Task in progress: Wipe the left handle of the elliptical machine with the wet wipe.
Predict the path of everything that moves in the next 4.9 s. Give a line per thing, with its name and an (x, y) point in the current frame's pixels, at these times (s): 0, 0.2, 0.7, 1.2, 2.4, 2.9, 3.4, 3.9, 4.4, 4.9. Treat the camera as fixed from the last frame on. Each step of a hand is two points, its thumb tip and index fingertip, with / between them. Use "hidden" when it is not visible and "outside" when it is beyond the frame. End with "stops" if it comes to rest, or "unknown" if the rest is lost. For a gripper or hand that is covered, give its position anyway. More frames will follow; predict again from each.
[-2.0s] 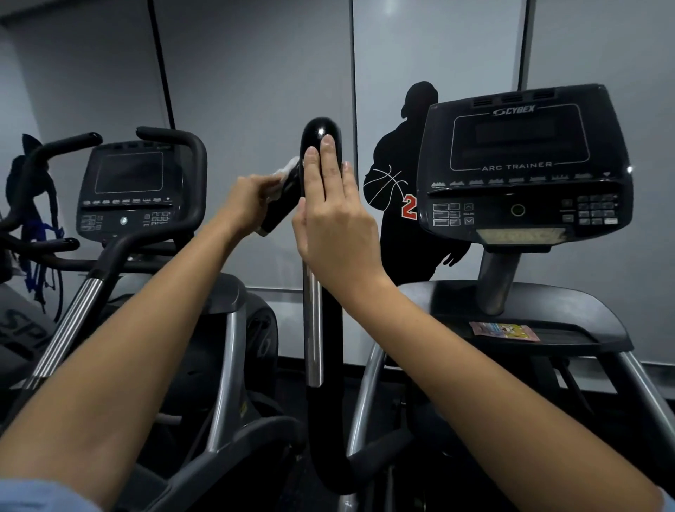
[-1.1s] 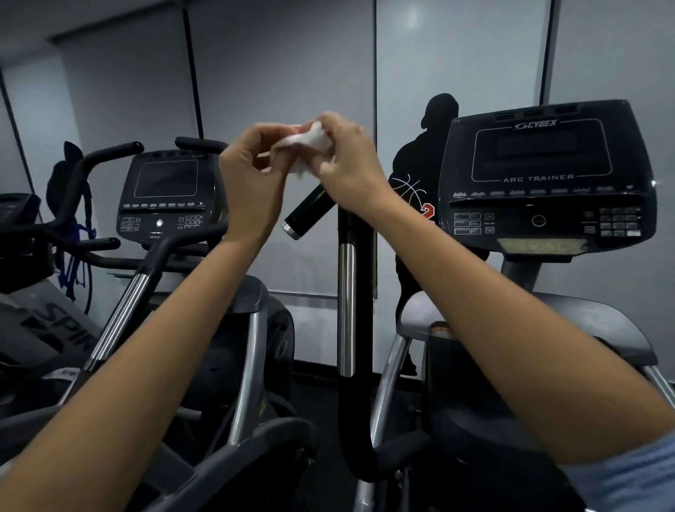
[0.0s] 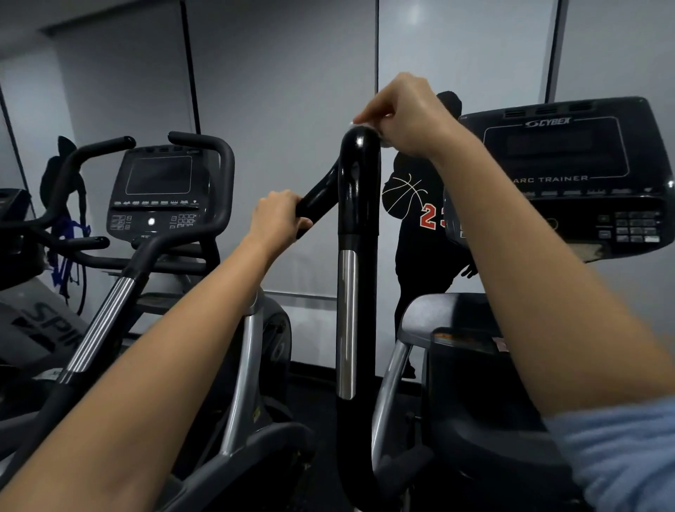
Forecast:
white wet wipe: (355, 123) (357, 129) (357, 128) (357, 128) (352, 146) (361, 143) (356, 149) (361, 171) (365, 193) (370, 215)
left hand: (307, 220)/(304, 211) (305, 221)/(302, 210) (303, 217)/(299, 217) (301, 218)/(296, 214) (308, 221)/(300, 211) (368, 265)/(371, 254) (371, 272)/(370, 263) (371, 270)/(367, 262) (368, 275)/(368, 275) (369, 275)/(369, 261)
right hand: (371, 122)/(358, 120) (362, 125)/(354, 125) (386, 174)/(374, 173) (366, 122)/(350, 117) (370, 155)/(357, 155) (385, 151)/(371, 158) (390, 181)/(370, 182) (365, 187)/(358, 189) (376, 222)/(361, 242) (382, 232)/(370, 226)

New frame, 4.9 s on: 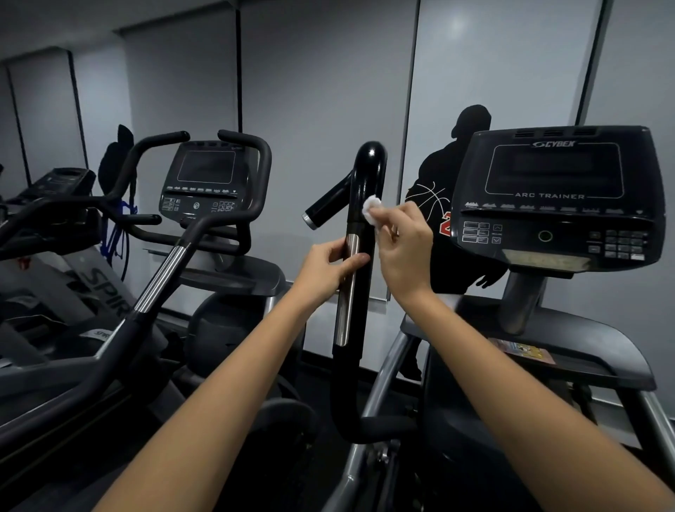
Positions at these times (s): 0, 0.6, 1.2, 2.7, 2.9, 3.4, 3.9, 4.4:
white wet wipe: (371, 209) (385, 194) (384, 194) (345, 254) (341, 300) (338, 282) (343, 239) hidden
left hand: (366, 255)/(369, 245) (366, 256)/(369, 249) (364, 256)/(367, 249) (360, 384)/(350, 363) stops
right hand: (379, 223)/(371, 217) (384, 202)/(378, 182) (378, 209)/(374, 194) (370, 259)/(360, 267) (360, 322)/(339, 300) (340, 324)/(339, 288) (340, 278)/(347, 246) (323, 289)/(351, 272)

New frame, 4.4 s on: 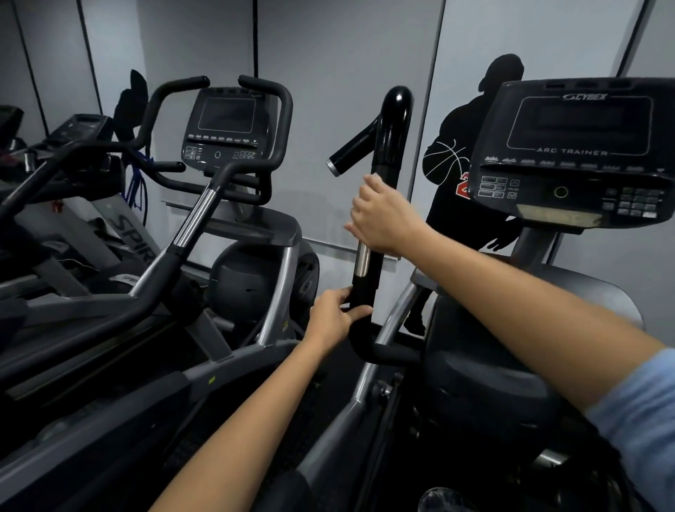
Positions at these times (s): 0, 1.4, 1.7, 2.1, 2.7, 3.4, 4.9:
white wet wipe: hidden (394, 171) (374, 255) (384, 238) (391, 242) (389, 248) (359, 322)
left hand: (372, 307)/(364, 291) (370, 309)/(367, 292) (351, 307)/(365, 303) (366, 306)/(368, 294) (372, 309)/(370, 291) (366, 301)/(366, 290) (387, 225)/(378, 216)
right hand: (347, 226)/(373, 214) (365, 205)/(394, 173) (351, 293)/(376, 253) (360, 270)/(387, 234) (382, 236)/(386, 230) (365, 263)/(392, 238) (350, 363)/(351, 322)

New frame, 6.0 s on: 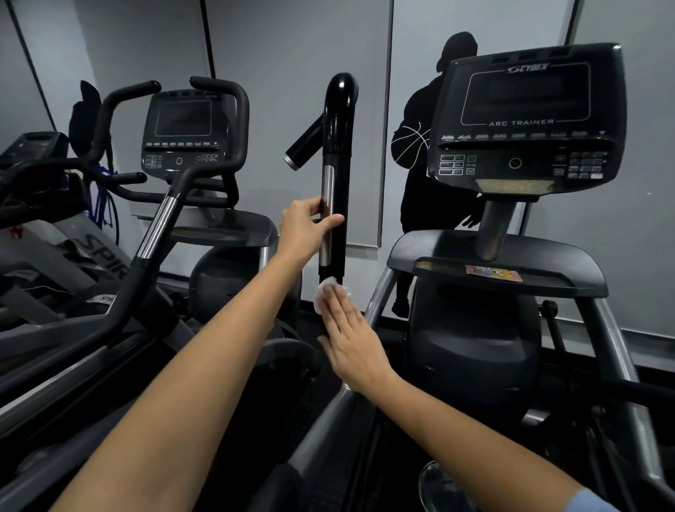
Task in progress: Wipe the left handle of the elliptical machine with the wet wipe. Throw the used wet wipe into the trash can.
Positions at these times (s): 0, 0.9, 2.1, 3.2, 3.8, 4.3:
white wet wipe: (328, 292) (344, 293) (328, 292) (338, 296) (357, 346) (419, 337)
left hand: (343, 215)/(336, 211) (342, 215)/(332, 216) (342, 215)/(336, 214) (342, 216)/(336, 216) (341, 218)/(335, 214) (407, 298)/(406, 285)
right hand: (321, 332)/(325, 292) (319, 305)/(342, 285) (317, 333)/(317, 295) (318, 322)/(344, 287) (375, 339)/(356, 338) (432, 344)/(433, 328)

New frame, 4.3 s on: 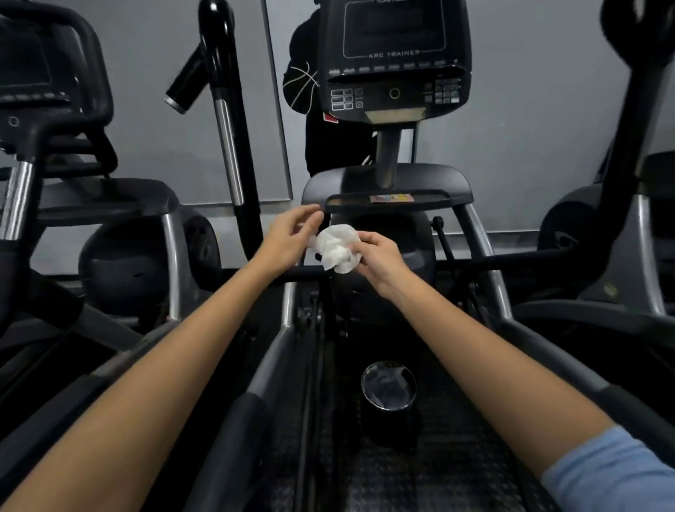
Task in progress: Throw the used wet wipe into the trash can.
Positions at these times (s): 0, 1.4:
white wet wipe: (336, 248) (394, 326)
left hand: (320, 215)/(318, 207) (388, 327)/(390, 325)
right hand: (348, 251)/(346, 238) (404, 327)/(400, 324)

